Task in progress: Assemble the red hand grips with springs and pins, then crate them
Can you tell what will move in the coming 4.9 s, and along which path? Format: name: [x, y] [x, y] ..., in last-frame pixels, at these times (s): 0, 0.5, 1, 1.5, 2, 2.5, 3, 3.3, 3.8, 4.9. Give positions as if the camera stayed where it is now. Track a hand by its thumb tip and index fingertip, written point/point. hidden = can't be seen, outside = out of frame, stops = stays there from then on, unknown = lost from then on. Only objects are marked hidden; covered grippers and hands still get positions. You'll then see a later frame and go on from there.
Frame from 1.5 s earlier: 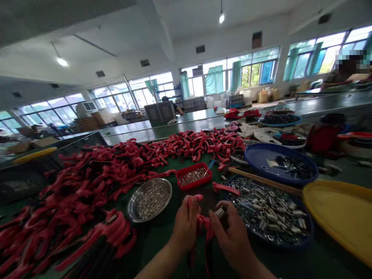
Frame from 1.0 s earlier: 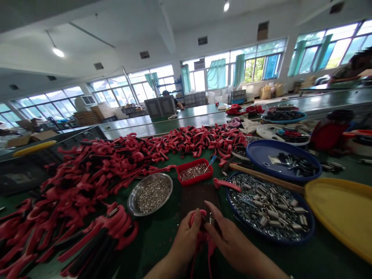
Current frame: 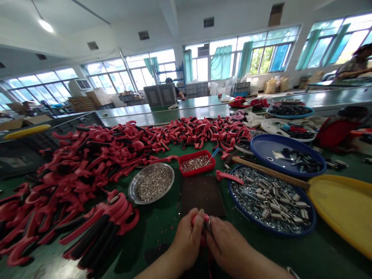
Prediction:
red and black hand grip: [203, 231] [204, 206] [202, 196] stops
small steel spring: [208, 222] [207, 207] [207, 193] [207, 193] [207, 193] [207, 193] [207, 193] [208, 194] [208, 196] hidden
left hand: [203, 212]/[205, 227] [217, 223]/[199, 186] [212, 216]/[204, 182] [192, 166]/[192, 165] [190, 161]/[191, 162] [200, 188]/[198, 190] [200, 189]/[198, 189] [201, 192]/[199, 193] [205, 223]/[201, 191] [208, 220]/[201, 186]
right hand: [207, 231]/[201, 227] [207, 193]/[202, 194] [203, 161]/[203, 162] [196, 160]/[198, 160] [212, 184]/[211, 185] [218, 189]/[214, 190] [216, 189]/[214, 191] [215, 189]/[213, 191] [220, 198]/[209, 190] [211, 208]/[198, 193]

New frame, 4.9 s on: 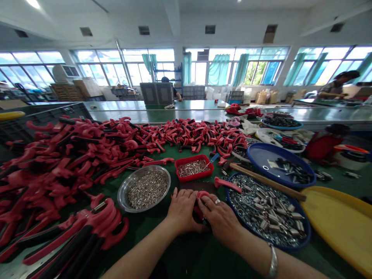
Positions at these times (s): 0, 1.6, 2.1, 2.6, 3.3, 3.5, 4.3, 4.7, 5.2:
red and black hand grip: [199, 206] [199, 209] [198, 207] [205, 213] [199, 213] stops
wooden-handled hammer: [264, 180] hidden [270, 188] [277, 184] stops
blue-handled awl: [213, 160] [213, 160] [213, 160] [213, 160] [213, 160] [211, 159] [214, 192] [214, 195] [210, 194]
small steel spring: hidden hidden [207, 206] [212, 205] [200, 199] stops
left hand: [207, 231]/[199, 193] [205, 232]/[197, 194] [199, 232]/[199, 201] [200, 216]/[204, 215] [190, 200]/[184, 188] [192, 201]/[186, 189] [191, 203]/[187, 190] [189, 206]/[186, 190] [189, 206]/[186, 190]

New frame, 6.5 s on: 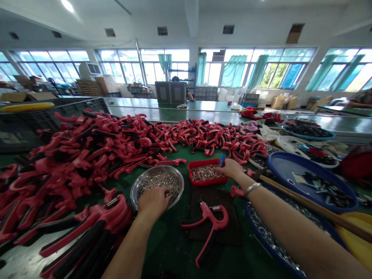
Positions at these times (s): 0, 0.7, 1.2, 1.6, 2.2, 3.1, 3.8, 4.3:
blue-handled awl: [222, 161] [215, 163] stops
left hand: [170, 195]/[169, 192] [162, 188]/[163, 187] [172, 187]/[173, 187] [204, 212]/[206, 212] [204, 211]/[205, 211] [206, 214]/[205, 212] [219, 229]/[213, 235] [209, 215]/[209, 214]
right hand: [217, 168]/[223, 167] [168, 188]/[170, 183] [184, 184]/[181, 186] [226, 206]/[221, 206] [225, 205]/[220, 206] [230, 210]/[220, 209] [216, 233]/[214, 232] [222, 216]/[217, 214]

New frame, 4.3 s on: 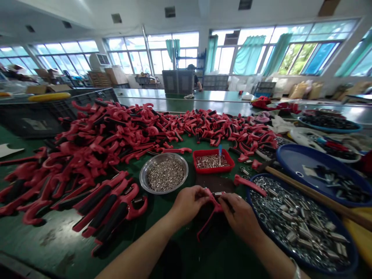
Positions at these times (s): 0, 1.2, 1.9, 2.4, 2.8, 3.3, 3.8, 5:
right hand: [223, 200]/[219, 198] [226, 202]/[219, 201] [224, 202]/[217, 195] [220, 199]/[211, 192] [215, 198]/[209, 190] [215, 195]/[215, 190] [212, 196]/[213, 196] [215, 196]/[216, 197]

